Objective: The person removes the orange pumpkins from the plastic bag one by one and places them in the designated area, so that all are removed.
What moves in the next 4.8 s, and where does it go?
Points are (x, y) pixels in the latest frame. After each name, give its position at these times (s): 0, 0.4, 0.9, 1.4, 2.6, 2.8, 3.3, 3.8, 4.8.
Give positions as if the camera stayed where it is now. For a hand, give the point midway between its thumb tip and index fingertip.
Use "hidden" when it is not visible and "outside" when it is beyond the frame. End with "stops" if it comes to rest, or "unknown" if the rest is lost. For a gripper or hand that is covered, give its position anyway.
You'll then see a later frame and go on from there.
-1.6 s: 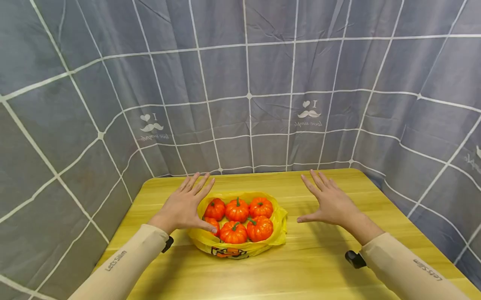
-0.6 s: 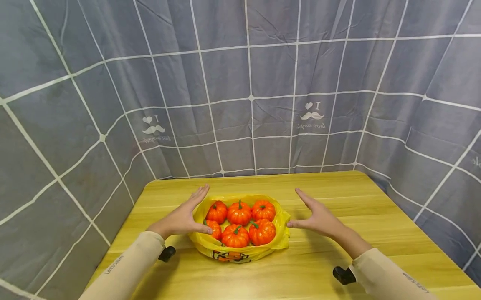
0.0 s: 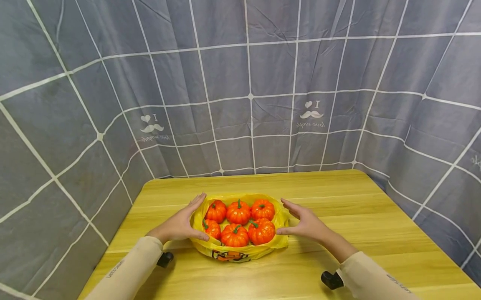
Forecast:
small orange pumpkin: (262, 232) (262, 232) (262, 232) (261, 232) (269, 217) (277, 211) (305, 200) (330, 199) (355, 207)
right hand: (276, 215) (266, 220) (259, 227) (261, 232) (270, 216) (278, 210) (307, 201) (332, 198) (358, 207)

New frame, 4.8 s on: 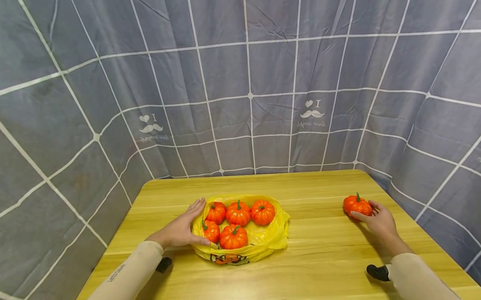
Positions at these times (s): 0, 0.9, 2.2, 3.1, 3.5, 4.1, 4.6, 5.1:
small orange pumpkin: (262, 212) (262, 212) (262, 212) (262, 212) (262, 212) (263, 207) (283, 197) (310, 200)
right hand: (360, 208) (359, 188) (287, 192) (264, 206) (261, 212) (262, 207) (283, 197) (311, 200)

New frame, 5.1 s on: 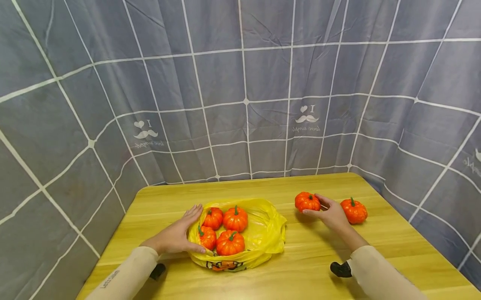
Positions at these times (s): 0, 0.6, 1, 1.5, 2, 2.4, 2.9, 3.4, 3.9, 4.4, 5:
small orange pumpkin: (307, 203) (323, 210) (328, 211) stops
right hand: (308, 203) (323, 209) (327, 211) (328, 212) (322, 201) (306, 199) (278, 207) (254, 217) (237, 233) (233, 242) (229, 245)

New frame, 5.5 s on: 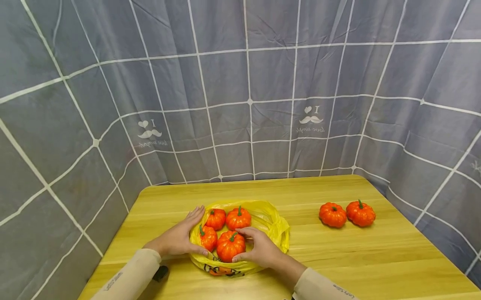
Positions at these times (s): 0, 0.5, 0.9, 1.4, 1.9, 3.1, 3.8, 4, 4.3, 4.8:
small orange pumpkin: (231, 246) (238, 232) (254, 215) (282, 206) (301, 212) (308, 214) stops
right hand: (231, 244) (238, 231) (254, 214) (284, 206) (302, 212) (303, 204) (282, 197) (270, 200) (256, 205) (239, 217)

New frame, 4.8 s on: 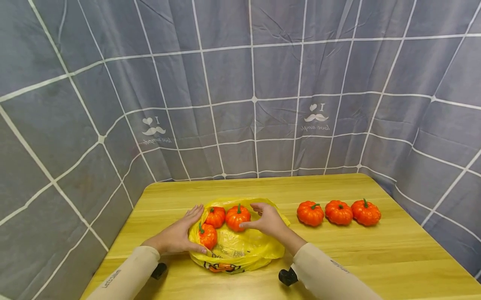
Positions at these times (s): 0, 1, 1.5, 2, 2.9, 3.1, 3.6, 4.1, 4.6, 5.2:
small orange pumpkin: (238, 218) (237, 219) (240, 216) (255, 213) (300, 220) (308, 223) (325, 233) (353, 238) (373, 241) (378, 244)
right hand: (243, 215) (236, 219) (239, 215) (254, 212) (300, 219) (308, 222) (326, 231) (354, 238) (376, 240) (382, 242)

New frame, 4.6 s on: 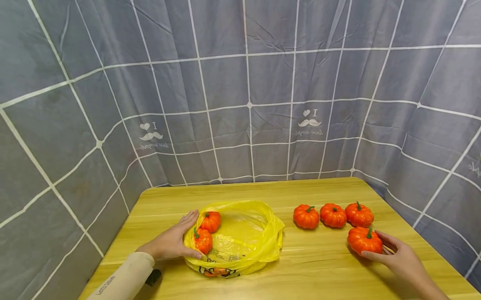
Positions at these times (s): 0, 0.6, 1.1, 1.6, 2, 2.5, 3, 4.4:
right hand: (369, 242) (375, 243) (375, 238) (371, 217) (352, 205) (326, 203) (288, 207) (239, 214)

